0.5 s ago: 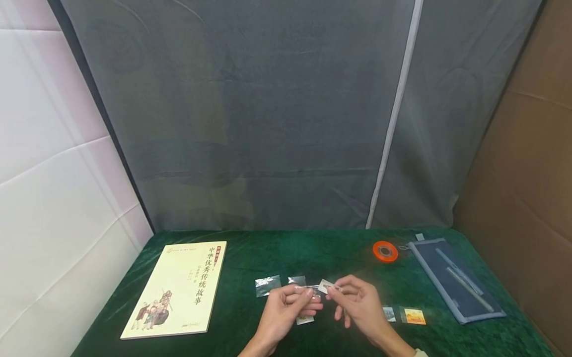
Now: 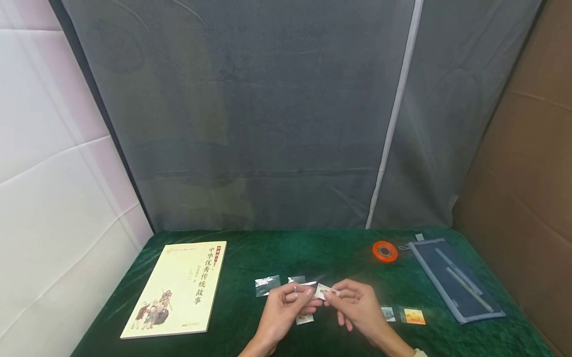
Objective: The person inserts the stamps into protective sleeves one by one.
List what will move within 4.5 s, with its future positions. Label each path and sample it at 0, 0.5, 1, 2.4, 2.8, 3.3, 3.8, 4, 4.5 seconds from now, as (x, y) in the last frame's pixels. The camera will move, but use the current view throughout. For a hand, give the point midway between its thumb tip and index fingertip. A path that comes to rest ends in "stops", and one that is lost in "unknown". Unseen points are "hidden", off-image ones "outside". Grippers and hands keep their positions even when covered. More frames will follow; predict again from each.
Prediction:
white stamp with dark picture: (325, 293) (325, 294) (323, 292) (316, 296) (316, 296) (316, 298) (316, 298) (323, 302) (327, 314)
clear plastic sleeve: (306, 290) (307, 294) (308, 293) (312, 296) (313, 296) (314, 298) (315, 298) (322, 302) (326, 314)
left hand: (302, 288) (303, 291) (302, 290) (306, 292) (308, 294) (308, 296) (308, 293) (311, 295) (308, 304)

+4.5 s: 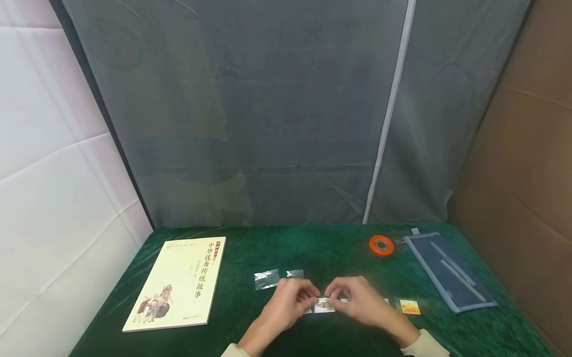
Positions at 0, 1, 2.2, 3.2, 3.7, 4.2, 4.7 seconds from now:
white stamp with brown figure: (308, 310) (302, 305) (323, 281) (325, 286) stops
clear plastic sleeve: (295, 275) (295, 277) (304, 285) (308, 289) stops
left hand: (307, 297) (285, 269) (298, 281) (300, 286) stops
right hand: (315, 297) (290, 303) (310, 280) (314, 285) (313, 286) (313, 288) (310, 292)

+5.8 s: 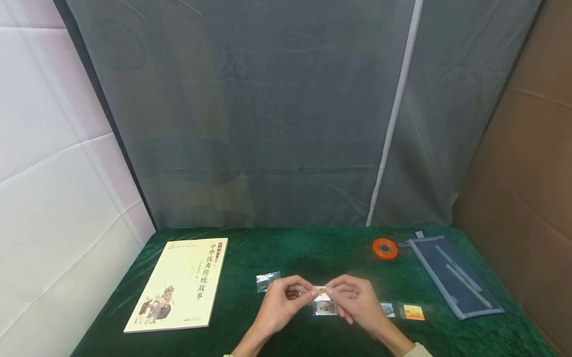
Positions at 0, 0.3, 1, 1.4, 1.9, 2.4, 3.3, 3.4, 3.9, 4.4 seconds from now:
white stamp with brown figure: (322, 294) (320, 292) (318, 294) (318, 295) (319, 292) (316, 295) (302, 308) (301, 307) hidden hidden
clear plastic sleeve: (312, 293) (312, 293) (315, 294) (316, 295) (318, 292) (315, 295) (301, 308) (300, 307) hidden hidden
left hand: (305, 291) (304, 291) (307, 291) (308, 291) (308, 289) (302, 290) (286, 300) (285, 298) (261, 274) (259, 278)
right hand: (314, 289) (314, 289) (313, 295) (312, 295) (313, 292) (302, 287) (289, 302) (289, 301) (267, 315) (267, 318)

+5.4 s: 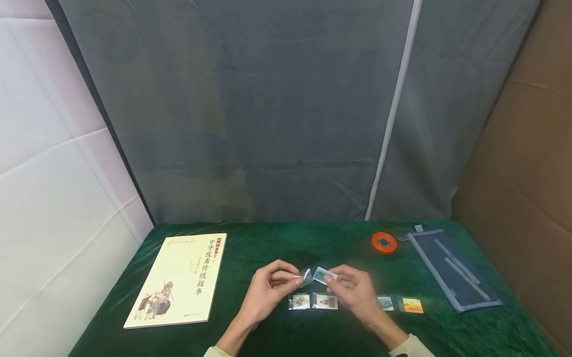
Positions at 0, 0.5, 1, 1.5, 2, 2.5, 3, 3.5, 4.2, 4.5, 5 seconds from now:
right hand: (313, 277) (313, 280) (311, 285) stops

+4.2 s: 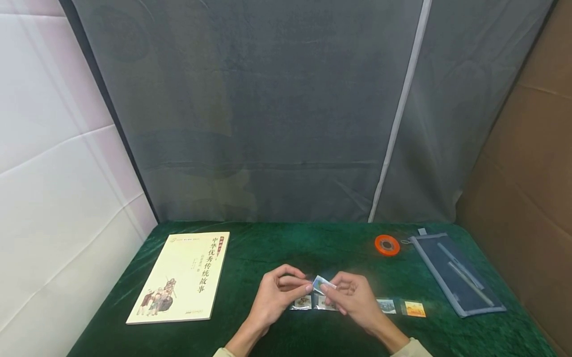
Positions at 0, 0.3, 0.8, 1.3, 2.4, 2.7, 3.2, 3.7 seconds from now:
blue stamp: (324, 286) (323, 285) (321, 287) (317, 287) (311, 289) stops

